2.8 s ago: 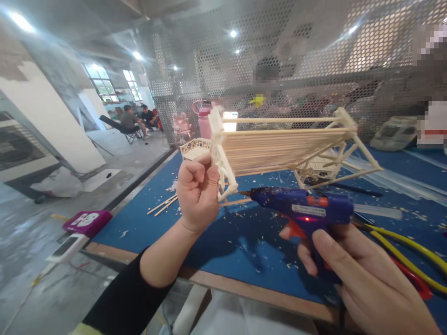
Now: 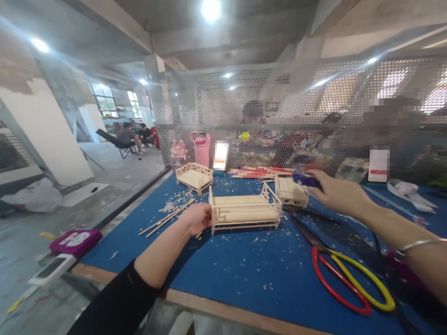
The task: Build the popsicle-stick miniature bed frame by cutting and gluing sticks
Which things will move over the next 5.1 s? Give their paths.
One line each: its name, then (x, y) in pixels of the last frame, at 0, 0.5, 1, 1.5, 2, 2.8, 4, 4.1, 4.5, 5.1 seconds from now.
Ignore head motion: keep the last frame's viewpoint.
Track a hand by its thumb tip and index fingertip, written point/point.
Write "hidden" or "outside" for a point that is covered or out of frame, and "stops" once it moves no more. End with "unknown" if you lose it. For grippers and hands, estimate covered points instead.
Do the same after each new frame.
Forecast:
blue hot glue gun: (307, 181) (283, 179) (298, 193) stops
short cut wooden stick piece: hidden hidden hidden hidden hidden outside outside (244, 331) (250, 312) (260, 281)
left hand: (216, 214)/(216, 207) (194, 215)/(190, 228) (222, 266)/(229, 258) (208, 189)/(210, 189) (214, 200)/(217, 199) outside/(277, 272) (250, 315)/(245, 327) (247, 300)/(240, 314) (148, 211)/(153, 210) (235, 281)/(241, 265)
right hand: (306, 184)/(306, 174) (284, 181)/(277, 182) (218, 269)/(211, 271) (234, 216)/(234, 219) (234, 212)/(234, 213) outside outside (249, 332)/outside (418, 210)/(417, 226) (262, 287)/(254, 289)

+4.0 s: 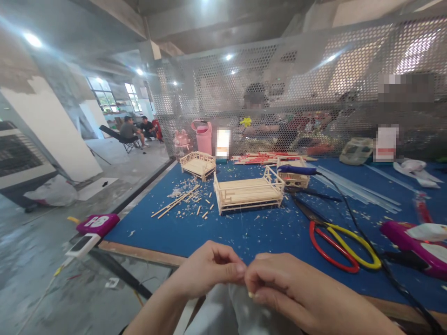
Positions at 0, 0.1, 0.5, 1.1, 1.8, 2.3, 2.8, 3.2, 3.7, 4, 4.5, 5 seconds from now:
short cut wooden stick piece: (251, 295) (244, 280) (249, 265) (256, 239) hidden hidden hidden hidden hidden hidden hidden hidden
left hand: (249, 267)/(245, 279) (247, 257)/(242, 270) (157, 193)/(161, 193) (236, 243)/(241, 233) (220, 174)/(222, 169) (227, 184)/(230, 178) (227, 186)/(230, 181) (228, 186)/(230, 181) (227, 186)/(230, 181) (227, 186)/(230, 181) (226, 185)/(230, 181) (231, 198)/(237, 182)
right hand: (256, 289)/(256, 305) (249, 280)/(247, 294) (400, 173)/(398, 187) (257, 241)/(251, 246) (239, 194)/(238, 196) (238, 193)/(237, 196) (237, 192)/(235, 194) (237, 191)/(236, 194) (243, 190)/(238, 191) stops

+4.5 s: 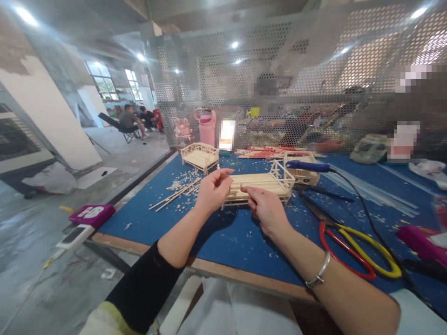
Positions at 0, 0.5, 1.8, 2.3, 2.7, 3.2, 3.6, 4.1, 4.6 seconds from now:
left hand: (230, 179)/(234, 174) (234, 193)/(242, 176) (201, 168)/(209, 165) (204, 170)/(207, 180) (213, 178)/(212, 188) (218, 183)/(219, 188) (211, 176)/(212, 176) (212, 175)/(217, 174) (203, 182)/(207, 170)
right hand: (246, 188)/(241, 189) (246, 188)/(240, 189) (258, 189)/(253, 189) (247, 196)/(240, 191) (245, 196)/(234, 192) (244, 200)/(232, 189) (248, 199)/(234, 187) (249, 199)/(237, 187) (245, 204)/(250, 196)

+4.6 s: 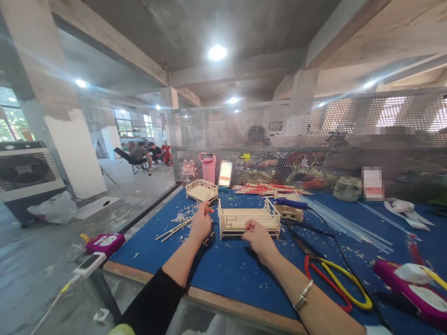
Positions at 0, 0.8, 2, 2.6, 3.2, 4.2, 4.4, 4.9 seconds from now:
left hand: (207, 215)/(210, 204) (206, 210)/(207, 200) (216, 214)/(219, 213) (216, 210)/(217, 206) (219, 209)/(219, 206) (225, 215)/(230, 212) (225, 216)/(229, 212) (225, 213)/(230, 208)
right hand: (242, 236)/(247, 229) (256, 215)/(249, 229) (291, 207)/(287, 209) (276, 208)/(274, 206) (251, 221)/(250, 227) (238, 222)/(232, 220) (238, 222)/(232, 221) (233, 217)/(232, 218)

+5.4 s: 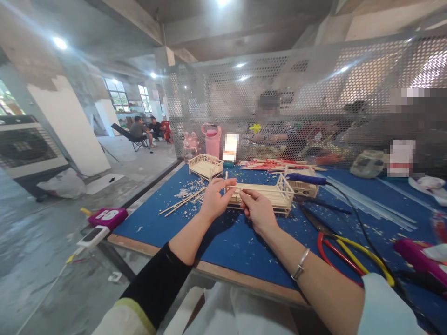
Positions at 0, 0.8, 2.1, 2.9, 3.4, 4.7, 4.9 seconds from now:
left hand: (233, 188)/(237, 181) (233, 189)/(238, 184) (241, 193)/(242, 189) (226, 191)/(229, 178) (240, 194)/(241, 186) (217, 180)/(219, 176) (226, 178)/(233, 179)
right hand: (238, 190)/(240, 193) (238, 189)/(239, 193) (240, 193)/(238, 193) (241, 195)/(242, 192) (238, 191)/(239, 194) (251, 207)/(248, 207) (248, 203)/(246, 208)

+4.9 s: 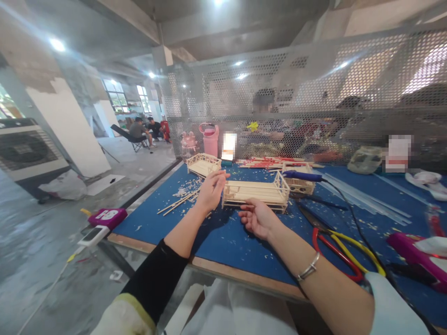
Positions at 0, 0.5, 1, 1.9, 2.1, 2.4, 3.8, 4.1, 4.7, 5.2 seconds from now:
long wooden stick bed frame: (255, 192) (255, 179) (262, 174) stops
left hand: (222, 177)/(229, 178) (221, 185)/(225, 185) (244, 211)/(245, 207) (250, 205)/(248, 199) (251, 204)/(249, 202) (252, 202)/(250, 206) (222, 169)/(227, 172) (224, 197)/(234, 192) (250, 204)/(247, 206) (252, 203)/(248, 207)
right hand: (244, 201)/(243, 206) (259, 184)/(263, 188) (266, 180)/(268, 179) (264, 203)/(258, 202) (259, 203)/(255, 202) (256, 203)/(252, 204) unknown

